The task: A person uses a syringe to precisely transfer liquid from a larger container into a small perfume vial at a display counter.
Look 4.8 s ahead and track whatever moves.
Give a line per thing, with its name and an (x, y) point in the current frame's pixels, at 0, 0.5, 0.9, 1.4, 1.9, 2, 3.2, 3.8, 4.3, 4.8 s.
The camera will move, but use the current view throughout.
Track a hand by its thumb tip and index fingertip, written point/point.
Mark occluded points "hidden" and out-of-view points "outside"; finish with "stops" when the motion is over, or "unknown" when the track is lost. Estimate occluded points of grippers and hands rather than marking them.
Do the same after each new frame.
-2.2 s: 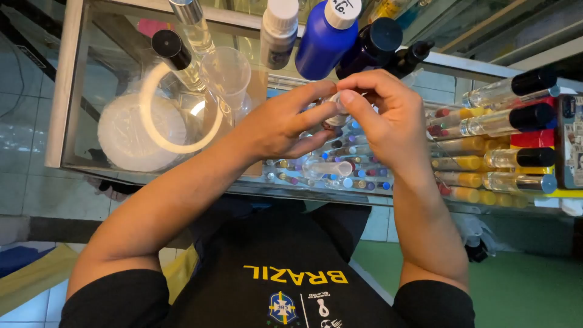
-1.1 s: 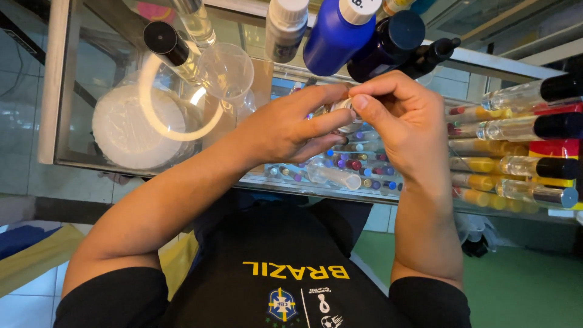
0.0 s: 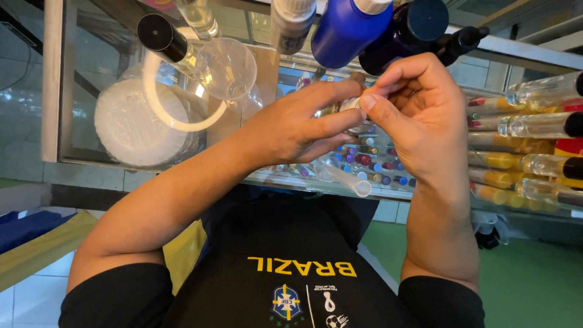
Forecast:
white screw cap with red sticker: hidden hidden (390, 100) (390, 98) (425, 103) (424, 103) (365, 111) stops
translucent inner bottle plug: (357, 105) (364, 115) (368, 112) (367, 111) (367, 111) (366, 111) hidden hidden hidden hidden
left hand: (350, 133)/(363, 114) (353, 142)/(360, 102) (356, 141)/(370, 94) (358, 141)/(372, 92) (353, 147)/(364, 98) (353, 146)/(364, 98) (352, 147)/(366, 98) (356, 144)/(369, 95) (355, 144)/(369, 94) (353, 142)/(367, 91)
right hand: (364, 97)/(382, 83) (372, 97)/(384, 77) (391, 103)/(403, 92) (378, 114)/(380, 115) (420, 115)/(447, 85) (420, 116)/(447, 82) (368, 125)/(366, 102) (353, 128)/(370, 99) (352, 130)/(374, 94) (352, 136)/(367, 100)

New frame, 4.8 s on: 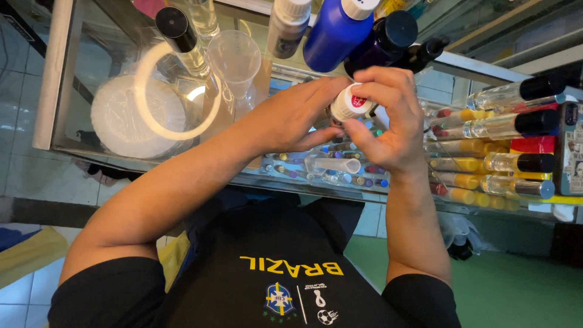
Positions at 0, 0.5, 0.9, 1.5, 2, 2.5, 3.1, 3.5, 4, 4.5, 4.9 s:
small aluminium bottle with printed label (red-sticker cap): (338, 113) (339, 111) (338, 111) (339, 107) (334, 111) (283, 92) (243, 33) (235, 11) (239, 12) (245, 19) (245, 19)
white screw cap with red sticker: (355, 100) (356, 99) (355, 98) (357, 93) (353, 101) (293, 77) (241, 17) outside outside stops
small aluminium bottle (plain white cap): (288, 35) (288, 35) (288, 35) (288, 35) (288, 35) (288, 35) (288, 35) (288, 35) (288, 35) (281, 33) (284, 66)
plain white screw cap: (294, 5) (294, 5) (294, 5) (294, 5) (294, 5) (294, 5) hidden hidden hidden (287, 1) (290, 45)
left hand: (344, 130)/(356, 83) (342, 130)/(356, 84) (340, 130)/(357, 81) (347, 128)/(360, 79) (301, 141)/(319, 94) (261, 150)/(245, 118) (263, 147)/(243, 118) (262, 148)/(244, 116) (260, 146)/(246, 123) stops
right hand: (345, 121)/(356, 89) (348, 118)/(363, 91) (350, 116)/(362, 94) (338, 108)/(363, 96) (354, 111)/(353, 84) (304, 61)/(285, 65) (258, 27)/outside (246, 9)/outside (247, 7)/outside (285, 13)/outside (289, 48)/(293, 23)

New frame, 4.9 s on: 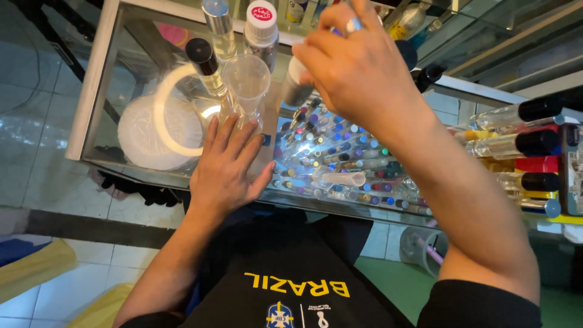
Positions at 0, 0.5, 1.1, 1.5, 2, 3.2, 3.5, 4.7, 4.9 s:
small aluminium bottle (plain white cap): (296, 87) (345, 119) (360, 130) (361, 127) (356, 123) (368, 130) (361, 130) (354, 125) (358, 122)
plain white screw cap: (302, 68) (354, 108) (364, 110) (364, 110) (365, 110) (368, 111) (367, 110) (364, 116) (364, 117)
left hand: (274, 162)/(260, 140) (270, 161)/(260, 149) (327, 188)/(327, 161) (332, 187)/(331, 165) (331, 188)/(332, 160) (318, 153)/(325, 104) (357, 144)/(360, 90) (367, 137)/(365, 109) (380, 142)/(372, 106)
right hand: (301, 71)/(305, 50) (352, 111)/(354, 90) (347, 122)/(360, 94) (346, 121)/(359, 92) (344, 122)/(360, 88) (350, 126)/(363, 94) (347, 122)/(367, 95) (348, 131)/(366, 87) (344, 137)/(370, 86)

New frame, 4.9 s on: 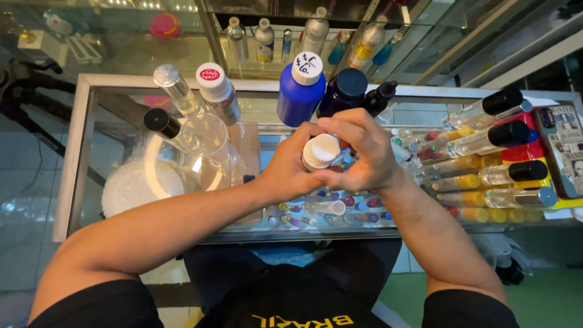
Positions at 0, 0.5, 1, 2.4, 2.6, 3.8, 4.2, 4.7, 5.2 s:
left hand: (346, 169)/(332, 135) (346, 173)/(329, 138) (337, 172)/(327, 139) (336, 170)/(321, 140) (331, 172)/(318, 141) (337, 164)/(329, 142) (337, 165)/(323, 145) (336, 162)/(324, 144) (334, 165)/(322, 136)
right hand: (310, 171)/(321, 119) (316, 174)/(320, 115) (310, 172)/(342, 98) (353, 153)/(348, 136) (315, 163)/(316, 150) (313, 159)/(317, 153) (307, 156)/(316, 151) (312, 152)/(318, 150) (315, 165)/(318, 154)

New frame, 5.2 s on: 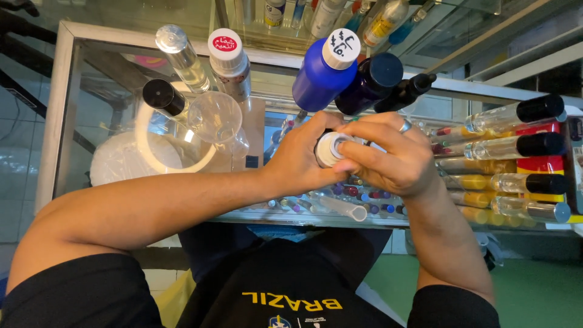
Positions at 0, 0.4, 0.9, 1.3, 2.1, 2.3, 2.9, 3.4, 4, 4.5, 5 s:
translucent inner bottle plug: (339, 146) (338, 148) (338, 147) (342, 149) (343, 147) (341, 147) (340, 150) (340, 149) (344, 147) (356, 151) (370, 165)
left hand: (355, 163)/(346, 129) (355, 163)/(350, 140) (358, 163)/(352, 139) (359, 164)/(354, 137) (357, 163)/(352, 131) (354, 163)/(348, 129) (351, 161)/(353, 140) (351, 161)/(352, 140) (356, 164)/(354, 139) (356, 165)/(353, 141) (351, 167)/(346, 137)
right hand: (339, 165)/(342, 151) (336, 159)/(343, 154) (337, 157)/(341, 151) (342, 165)/(344, 153) (344, 166)/(347, 148) (344, 164)/(344, 151) (340, 158)/(345, 153) (339, 158)/(346, 152) (345, 153)/(345, 152) (347, 166)/(363, 148) (361, 168)/(379, 172)

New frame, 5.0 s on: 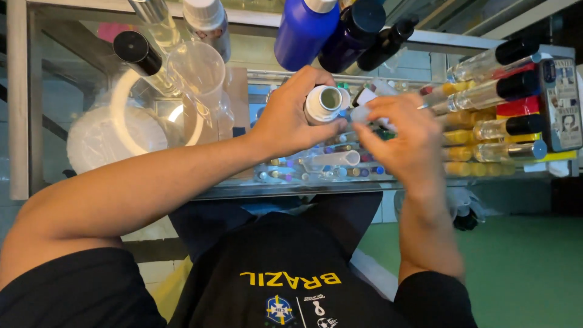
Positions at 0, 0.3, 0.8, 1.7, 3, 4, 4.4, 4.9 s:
clear plastic syringe: (386, 89) (386, 89) (386, 89) (475, 97) (438, 9) (417, 31) stops
right hand: (351, 119)/(369, 121) (338, 122)/(349, 122) (405, 101)/(406, 93) (462, 121)/(525, 50) outside (469, 5)/(420, 38) (462, 6)/(416, 36) (466, 1)/(417, 34)

